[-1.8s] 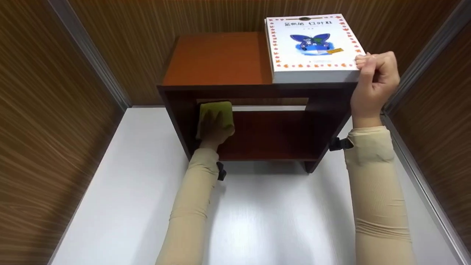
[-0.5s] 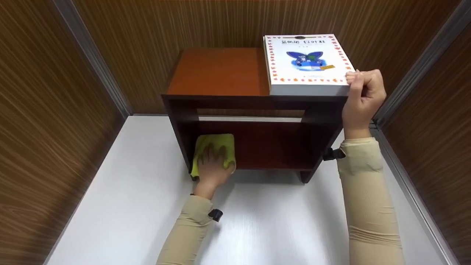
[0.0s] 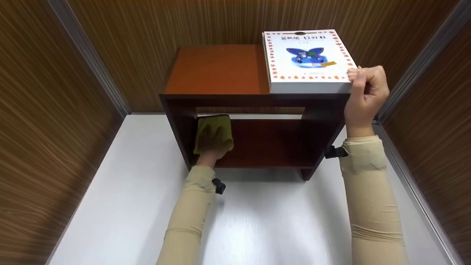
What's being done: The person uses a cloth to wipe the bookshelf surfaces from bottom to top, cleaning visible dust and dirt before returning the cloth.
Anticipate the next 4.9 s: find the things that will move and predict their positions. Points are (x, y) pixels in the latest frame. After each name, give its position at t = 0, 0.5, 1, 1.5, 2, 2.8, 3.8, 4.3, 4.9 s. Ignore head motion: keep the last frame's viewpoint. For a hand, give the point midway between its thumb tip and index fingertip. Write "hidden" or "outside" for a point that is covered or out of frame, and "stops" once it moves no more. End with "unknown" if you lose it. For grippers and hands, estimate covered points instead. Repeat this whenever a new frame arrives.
yellow-green cleaning cloth: (213, 132) (214, 124) (214, 125) (214, 141) (216, 153) (223, 133) (222, 126) hidden hidden
left hand: (230, 132) (229, 123) (230, 131) (227, 139) (229, 159) (241, 132) (241, 125) unknown

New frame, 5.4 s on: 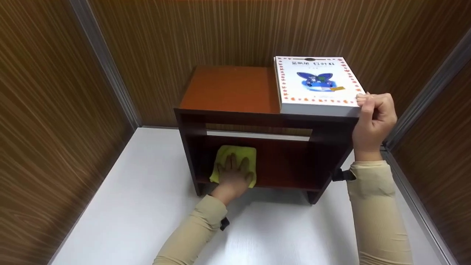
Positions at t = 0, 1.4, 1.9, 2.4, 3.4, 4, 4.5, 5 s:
yellow-green cleaning cloth: (235, 164) (234, 143) (235, 148) (239, 159) (253, 152) (254, 154) (255, 155) (261, 168)
left hand: (254, 163) (252, 142) (253, 145) (257, 157) (271, 150) unknown

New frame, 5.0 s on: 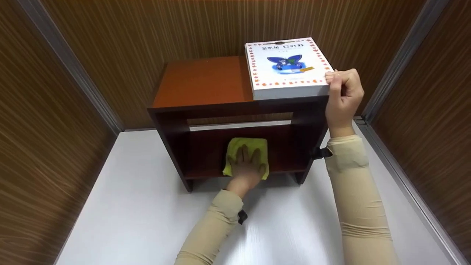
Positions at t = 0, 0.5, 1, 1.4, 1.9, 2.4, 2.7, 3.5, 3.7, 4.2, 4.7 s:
yellow-green cleaning cloth: (247, 156) (248, 155) (250, 147) (250, 144) (250, 140) (248, 137) (247, 137) (249, 152) (249, 156) (249, 152) (248, 148)
left hand: (266, 154) (267, 153) (269, 144) (268, 141) (267, 137) (265, 133) (265, 133) (267, 148) (267, 153) unknown

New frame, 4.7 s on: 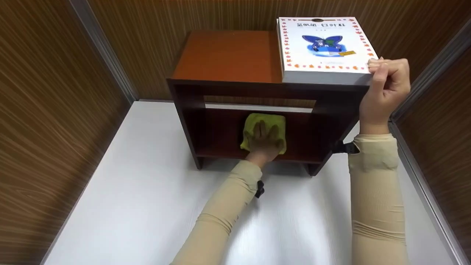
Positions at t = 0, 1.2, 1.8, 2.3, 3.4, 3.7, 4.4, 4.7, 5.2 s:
yellow-green cleaning cloth: (264, 132) hidden (263, 122) (263, 133) hidden hidden (298, 146) (298, 145) (299, 141)

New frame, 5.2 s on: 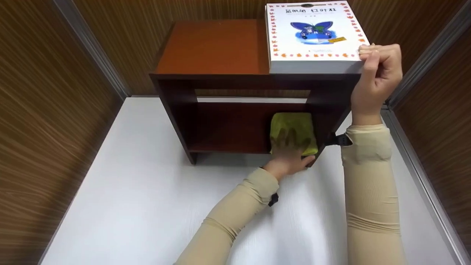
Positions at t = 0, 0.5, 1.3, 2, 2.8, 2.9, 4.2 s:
yellow-green cleaning cloth: (293, 132) (291, 127) (289, 119) (290, 121) (292, 123) (292, 125) (293, 139)

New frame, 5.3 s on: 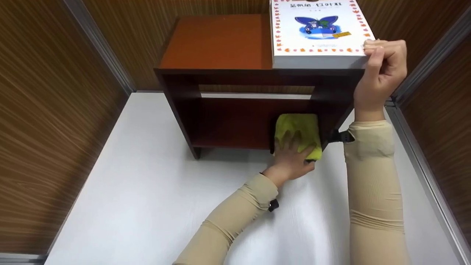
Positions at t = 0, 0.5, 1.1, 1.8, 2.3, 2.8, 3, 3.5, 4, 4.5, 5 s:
yellow-green cleaning cloth: hidden (266, 133) (216, 126) (221, 111) (254, 113) (285, 111) (295, 113) (278, 106) (227, 101) (222, 102) (227, 88)

